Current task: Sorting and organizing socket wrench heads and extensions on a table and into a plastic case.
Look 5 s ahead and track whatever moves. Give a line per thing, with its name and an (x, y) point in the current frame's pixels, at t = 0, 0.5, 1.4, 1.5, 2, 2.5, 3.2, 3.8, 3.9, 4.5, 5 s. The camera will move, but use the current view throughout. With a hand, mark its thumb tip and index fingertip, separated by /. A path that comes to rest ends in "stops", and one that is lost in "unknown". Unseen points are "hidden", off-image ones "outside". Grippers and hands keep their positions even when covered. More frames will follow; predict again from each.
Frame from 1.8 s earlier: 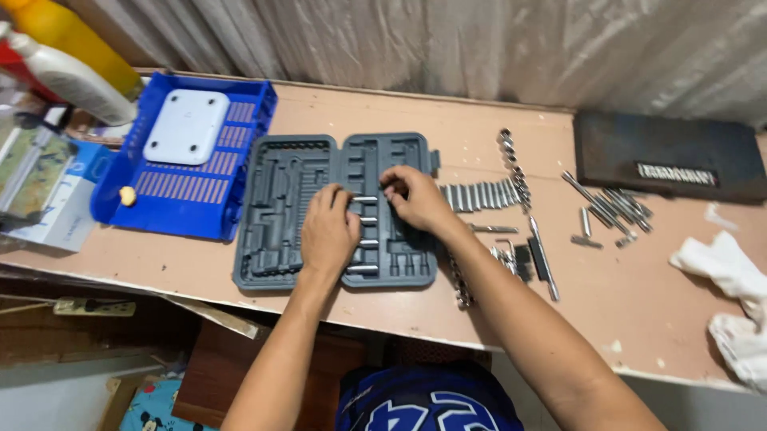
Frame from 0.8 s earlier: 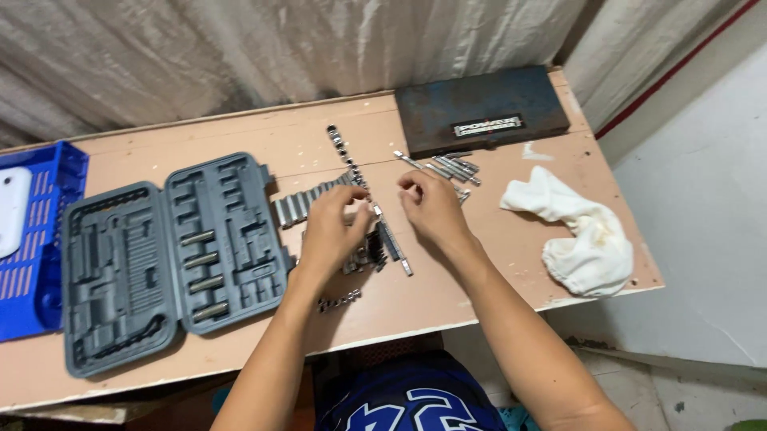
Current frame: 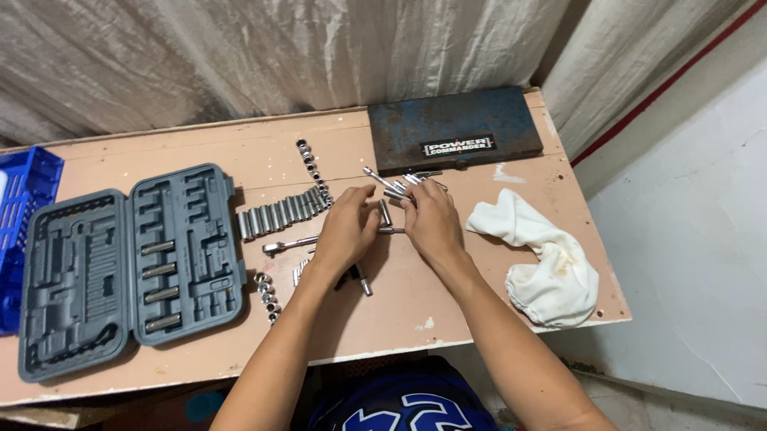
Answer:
chrome deep socket: hidden (278, 213) (157, 237) (156, 237) (155, 235) (161, 232) stops
chrome deep socket: hidden hidden hidden hidden hidden hidden hidden hidden hidden (414, 182) (330, 194)
left hand: (375, 210)/(373, 186) (261, 233)/(257, 206) (142, 263)/(134, 239) (145, 259)/(136, 235) (149, 259)/(143, 237) (109, 260)/(105, 237) (228, 228)/(229, 204) (378, 204)/(380, 190) (395, 191)/(391, 181) (405, 178)/(400, 168) (317, 194)/(318, 187)
right hand: (405, 201)/(408, 194) (291, 221)/(290, 210) (156, 238)/(154, 233) (156, 239)/(147, 235) (162, 237)/(156, 236) (193, 235)/(170, 216) (264, 223)/(259, 211) (421, 200)/(422, 189) (427, 200)/(428, 191) (425, 195)/(425, 182) (330, 204)/(333, 191)

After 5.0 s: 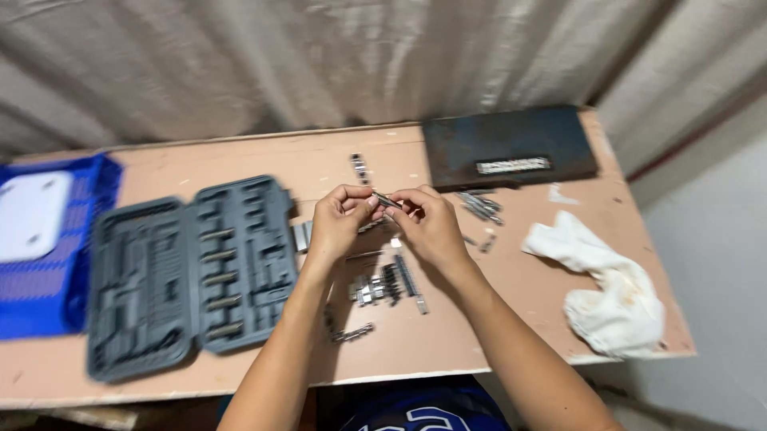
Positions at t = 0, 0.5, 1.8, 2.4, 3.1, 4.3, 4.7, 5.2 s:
chrome deep socket: (386, 200) (229, 228) (216, 221) (215, 215) stops
slim chrome deep socket: hidden hidden hidden hidden hidden (462, 203) (426, 221) (385, 225)
left hand: (372, 200)/(372, 193) (208, 251)/(207, 227) (198, 241)/(188, 220) (209, 221)/(198, 205) (421, 208)/(423, 199) (451, 199)/(454, 193) (415, 211)/(416, 215) (368, 222)/(371, 223)
right hand: (389, 211)/(391, 198) (231, 231)/(230, 223) (228, 230)/(213, 211) (318, 214)/(314, 199) (495, 202)/(488, 191) (473, 213)/(474, 203) (432, 231)/(433, 222) (389, 235)/(391, 228)

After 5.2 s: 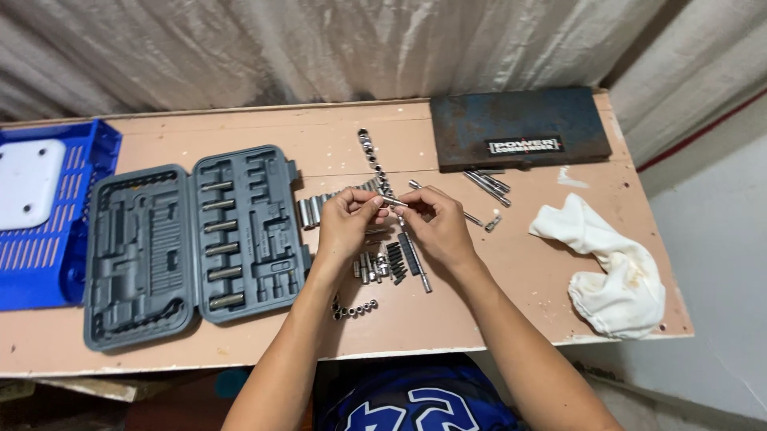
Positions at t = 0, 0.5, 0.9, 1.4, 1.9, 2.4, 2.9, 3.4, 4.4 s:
slim chrome deep socket: (394, 201) (321, 209) (240, 202) (206, 177) (210, 180) (214, 181) stops
left hand: (377, 199)/(380, 200) (308, 218)/(307, 206) (228, 231)/(227, 204) (207, 205)/(196, 178) (205, 204)/(199, 183) (214, 207)/(201, 183) (180, 210)/(166, 188) (185, 211)/(172, 187) (188, 209)/(174, 185)
right hand: (399, 210)/(401, 203) (334, 218)/(331, 206) (252, 203)/(250, 195) (217, 177)/(214, 172) (220, 179)/(219, 175) (222, 182)/(221, 178) (242, 176)/(234, 165) (229, 189)/(229, 174) (224, 182)/(225, 176)

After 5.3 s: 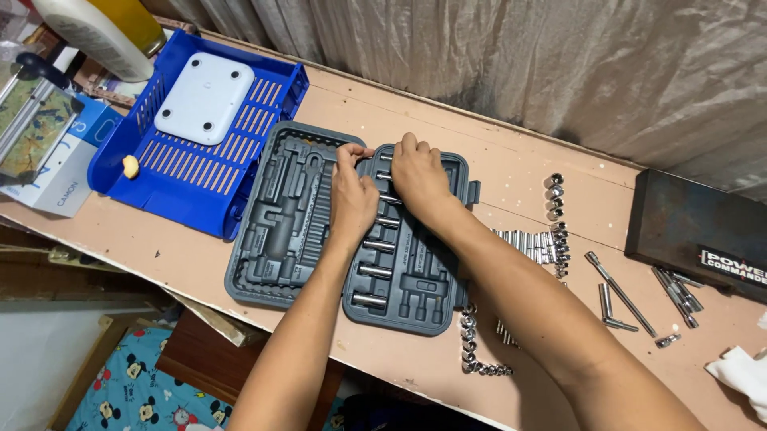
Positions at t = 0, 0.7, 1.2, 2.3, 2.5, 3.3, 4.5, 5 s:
slim chrome deep socket: hidden (394, 156) (423, 171) (459, 210) (464, 214) (466, 223) (406, 192) (410, 194)
left hand: (362, 179)/(360, 150) (374, 171)/(371, 151) (358, 169)/(363, 157) (433, 221)/(436, 191) (438, 225)/(442, 197) (437, 238)/(438, 213) (374, 198)/(374, 175) (380, 199)/(380, 175)
right hand: (404, 164)/(407, 154) (414, 154)/(413, 146) (442, 173)/(437, 172) (493, 209)/(481, 205) (502, 209)/(485, 207) (504, 206)/(492, 210) (436, 208)/(432, 181) (436, 206)/(436, 185)

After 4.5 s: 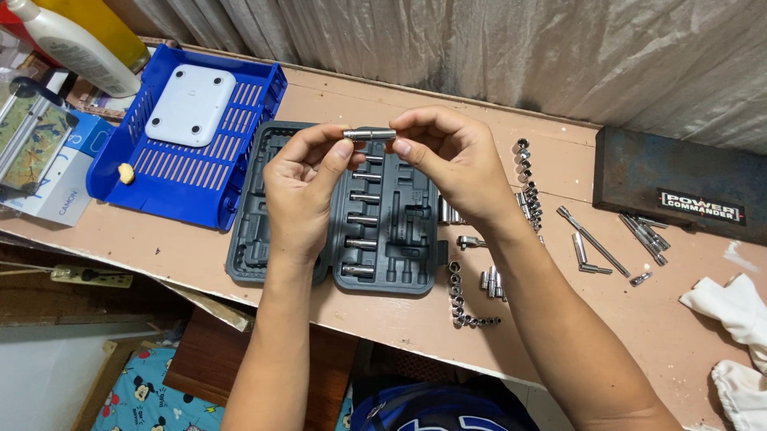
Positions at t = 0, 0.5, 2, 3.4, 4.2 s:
slim chrome deep socket: (370, 133) (374, 133) (405, 136) (417, 141) (449, 139)
left hand: (346, 146)/(345, 130) (351, 147)/(350, 129) (390, 138)/(386, 131) (402, 152)/(404, 142) (594, 202)/(594, 191)
right hand: (398, 148)/(393, 127) (399, 147)/(397, 131) (418, 149)/(420, 141) (421, 144)/(424, 142) (624, 205)/(626, 201)

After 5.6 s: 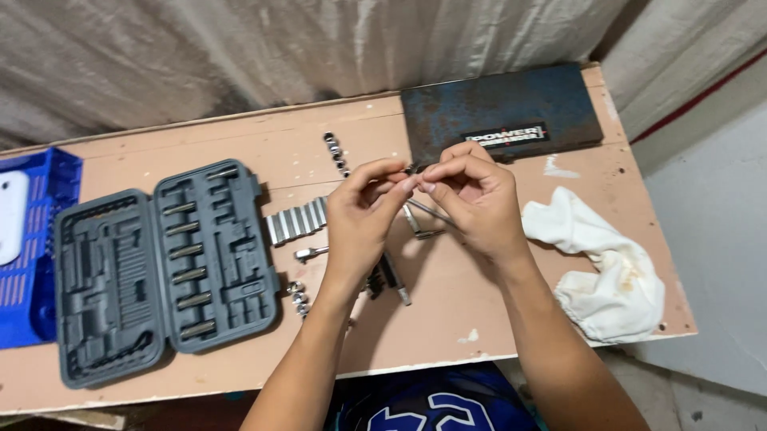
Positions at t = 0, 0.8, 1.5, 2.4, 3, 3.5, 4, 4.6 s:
slim chrome deep socket: hidden hidden (399, 169) (406, 178) (410, 178) (416, 178) stops
left hand: (403, 183)/(397, 163) (393, 203)/(392, 195) (380, 176)/(390, 157) (379, 188)/(389, 164) (382, 189)/(392, 168) (395, 203)/(399, 182) (399, 203)/(401, 183) (401, 193)/(407, 172)
right hand: (425, 186)/(427, 179) (431, 190)/(430, 184) (423, 175)/(419, 162) (434, 167)/(428, 178) (438, 161)/(434, 179) (436, 145)/(429, 162) (438, 144)/(426, 158) (443, 152)/(442, 168)

